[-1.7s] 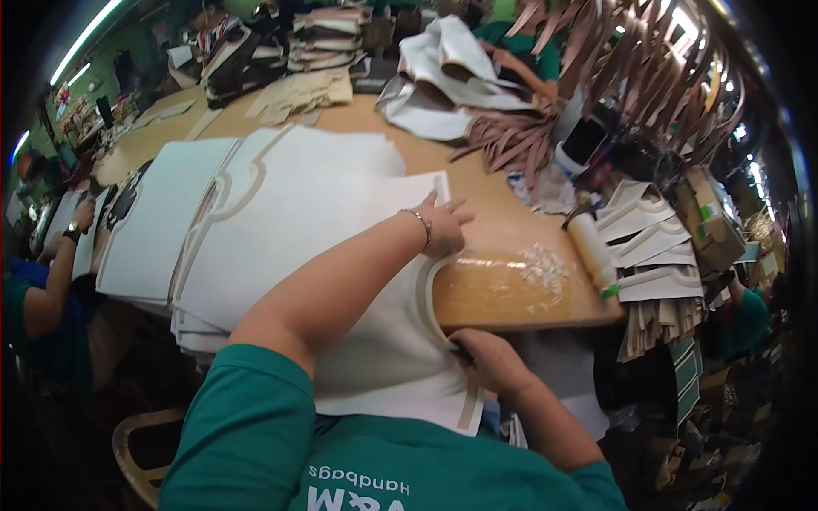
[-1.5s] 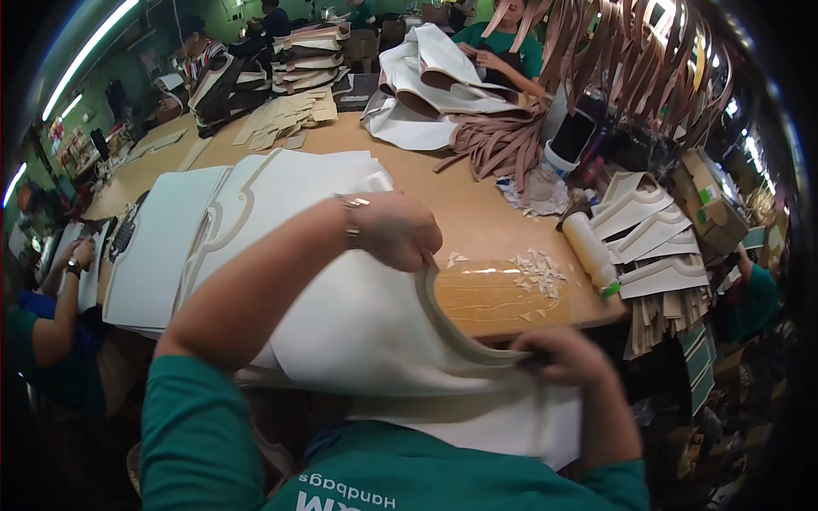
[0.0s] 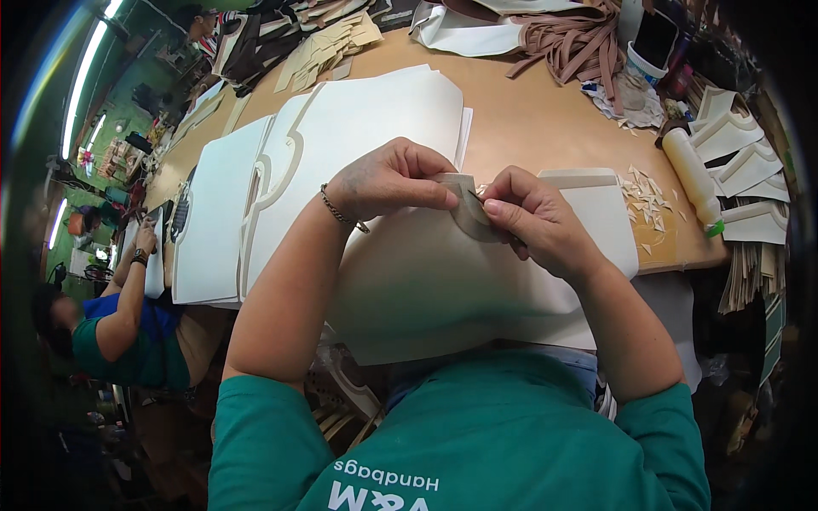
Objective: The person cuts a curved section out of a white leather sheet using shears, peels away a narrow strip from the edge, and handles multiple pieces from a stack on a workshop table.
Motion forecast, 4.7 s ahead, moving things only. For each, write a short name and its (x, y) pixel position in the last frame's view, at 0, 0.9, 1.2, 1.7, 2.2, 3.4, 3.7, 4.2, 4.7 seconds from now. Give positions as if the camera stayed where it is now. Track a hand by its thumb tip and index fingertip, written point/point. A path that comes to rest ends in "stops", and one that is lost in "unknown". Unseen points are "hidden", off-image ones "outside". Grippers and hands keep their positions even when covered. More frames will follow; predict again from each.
white leather panel with beige trim: (454, 281) (459, 293) (474, 287) (397, 232) (414, 243) (450, 257) (442, 259) stops
small black thread snips: (492, 213) (526, 227) (630, 132) (585, 261) (583, 265) (577, 266) (575, 263) (583, 263) (588, 258)
left hand: (450, 204)/(464, 200) (469, 221)/(478, 215) (461, 218)/(465, 211) (480, 33)/outside (522, 371)/(552, 311) (447, 427)/(510, 397) (438, 425)/(504, 398) (434, 426)/(495, 398) (436, 431)/(493, 397)
right hand: (489, 203)/(491, 210) (522, 180)/(516, 184) (605, 146)/(617, 138) (549, 284)/(570, 265) (555, 276)/(565, 268) (568, 229)/(553, 235) (565, 227)/(552, 233) (568, 238)/(557, 246) (567, 238)/(557, 248)

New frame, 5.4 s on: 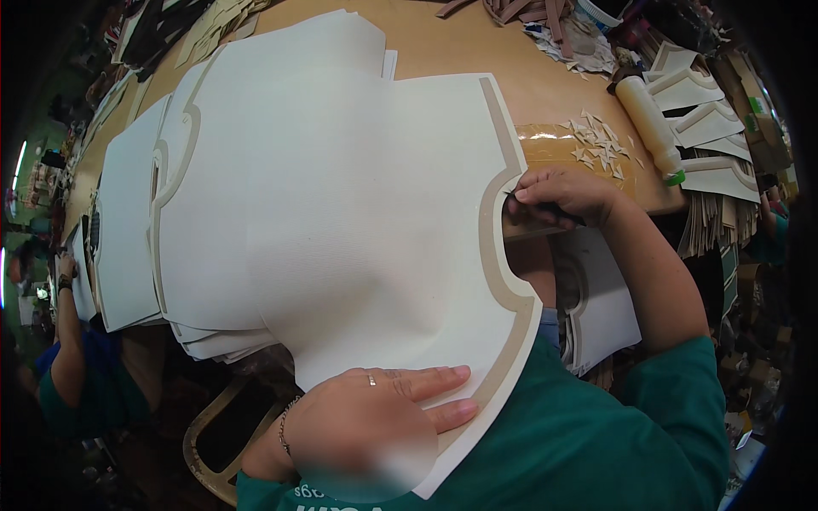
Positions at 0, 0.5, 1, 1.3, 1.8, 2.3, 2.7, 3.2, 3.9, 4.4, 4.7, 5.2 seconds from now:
small black thread snips: (547, 207) (551, 211) (565, 217) (565, 226) (566, 226) (554, 227) (550, 192) (552, 183) (568, 237) (555, 220) (553, 217) (564, 217)
left hand: (426, 451)/(472, 405) (425, 448)/(470, 405) (423, 456)/(464, 411) (414, 455)/(454, 422) (414, 446)/(462, 413) (416, 443)/(466, 412) (408, 442)/(458, 410) (401, 440)/(449, 413) (409, 447)/(458, 418) stops
right hand: (521, 197)/(518, 214) (525, 200)/(520, 216) (536, 203)/(530, 219) (552, 220)/(533, 225) (548, 213)/(535, 226) (532, 207)/(527, 228) (518, 200)/(535, 200) (521, 198)/(538, 192) (548, 223)/(536, 238) (525, 212)/(528, 234) (525, 210)/(529, 231) (546, 202)/(548, 227)

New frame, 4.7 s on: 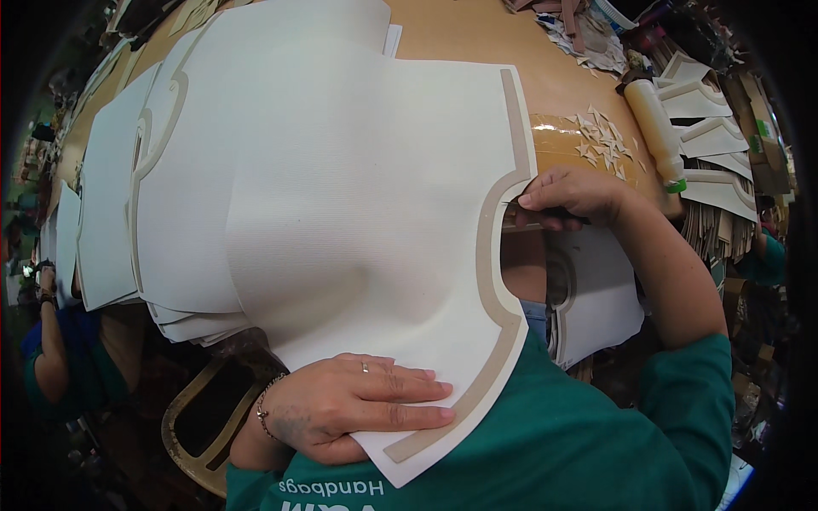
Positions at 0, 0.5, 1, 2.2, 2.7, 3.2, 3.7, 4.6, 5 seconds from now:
right hand: (524, 201)/(525, 224) (546, 195)/(545, 221) (537, 199)/(537, 226) (542, 195)/(542, 219) (546, 190)/(543, 216) unknown

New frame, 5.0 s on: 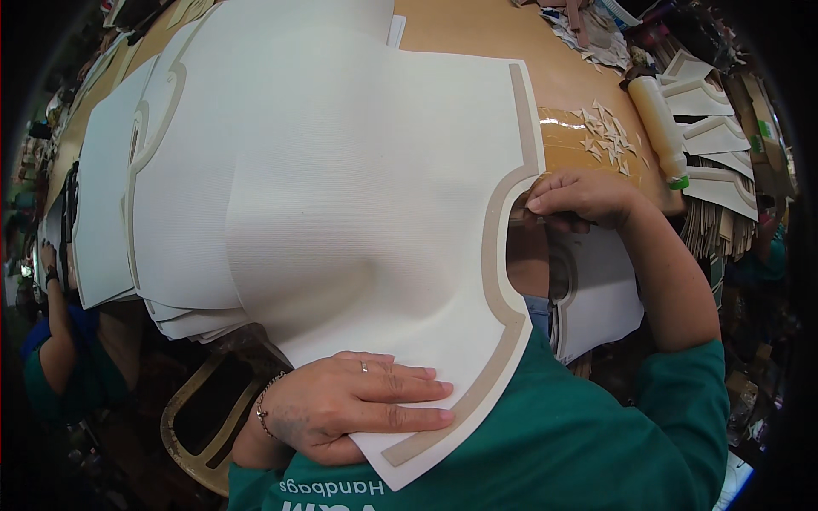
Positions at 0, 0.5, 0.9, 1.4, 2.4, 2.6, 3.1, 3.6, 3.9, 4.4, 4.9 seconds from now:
white leather panel with beige trim: hidden (364, 225) (395, 200) (592, 113) (528, 149) (525, 153) stops
small black thread snips: (552, 215) (529, 208) (525, 112) (688, 206) (545, 289) (533, 276) (528, 278) stops
right hand: (532, 207)/(537, 227) (527, 214)/(541, 230) (516, 127)/(507, 99) (680, 173)/(686, 167) (547, 273)/(519, 273) (523, 257)/(503, 272) (525, 262)/(507, 278) (522, 260)/(504, 273) (522, 256)/(503, 268) (529, 261)/(509, 273) (530, 252)/(509, 265)

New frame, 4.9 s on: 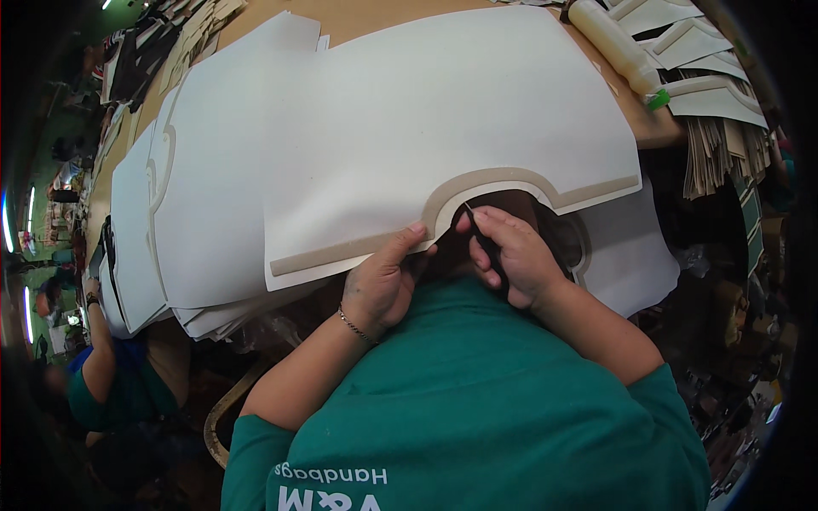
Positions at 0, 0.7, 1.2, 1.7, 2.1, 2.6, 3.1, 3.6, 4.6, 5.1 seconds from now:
white leather panel with beige trim: (444, 119) (438, 121) (97, 192) (138, 137) outside (223, 198) (213, 203) (218, 178) stops
small black thread snips: (488, 245) (492, 240) (674, 155) (376, 95) (367, 117) (356, 145) (360, 112) (311, 71) (437, 72) (431, 70)
white leather panel with beige trim: (130, 233) (130, 233) (130, 233) (130, 233) (130, 233) (130, 233) (130, 233) (130, 233) (128, 237) (117, 256)
left hand: (412, 227)/(420, 223) (420, 232)/(433, 228) (129, 108)/(142, 70) (50, 180)/(48, 151) unknown
right hand: (480, 211)/(462, 229) (492, 214)/(471, 231) (678, 153)/(648, 144) (359, 104)/(364, 97) (396, 50)/(397, 49) (332, 154)/(335, 140) (337, 101)/(353, 93) (275, 93)/(304, 69) (418, 41)/(399, 51) (412, 41)/(393, 49)

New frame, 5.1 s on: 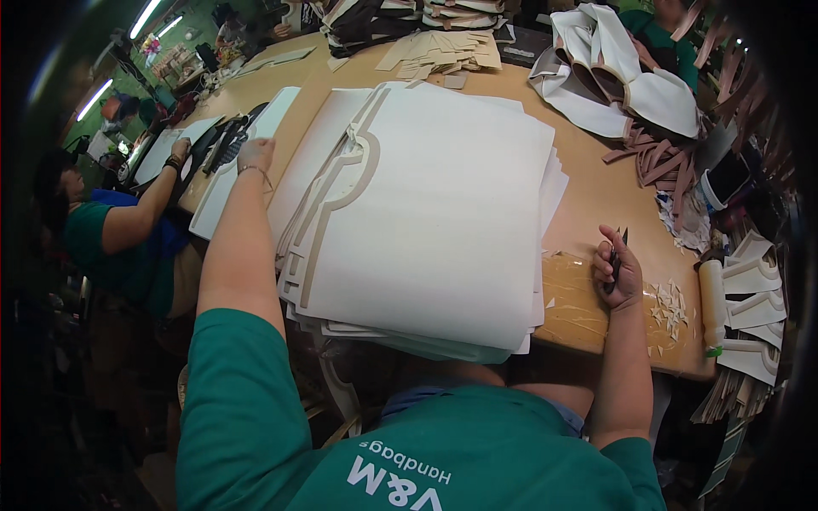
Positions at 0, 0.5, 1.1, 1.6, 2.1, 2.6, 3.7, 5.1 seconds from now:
small black thread snips: (615, 262) (615, 263) (617, 265) (613, 260) (655, 271) (686, 280) (620, 413) (594, 422)
white leather panel with beige trim: (245, 160) (268, 160) (272, 154) (304, 47) (601, 186) (628, 226) (549, 286) (555, 316)
white leather panel with beige trim: hidden hidden hidden hidden (626, 267) (634, 335) stops
left hand: (275, 137)/(268, 148) (324, 169)/(310, 162) (302, 156)/(297, 149) (283, 62)/(277, 58) (564, 233)/(569, 226) (599, 328)/(616, 284) (516, 405)/(571, 364) (514, 452)/(564, 445)
right hand: (619, 235)/(602, 228) (621, 236)/(606, 230) (621, 237)/(607, 230) (616, 234)/(603, 228) (689, 229)/(678, 224) (673, 272)/(676, 280) (604, 425)/(619, 407) (598, 397)/(583, 404)

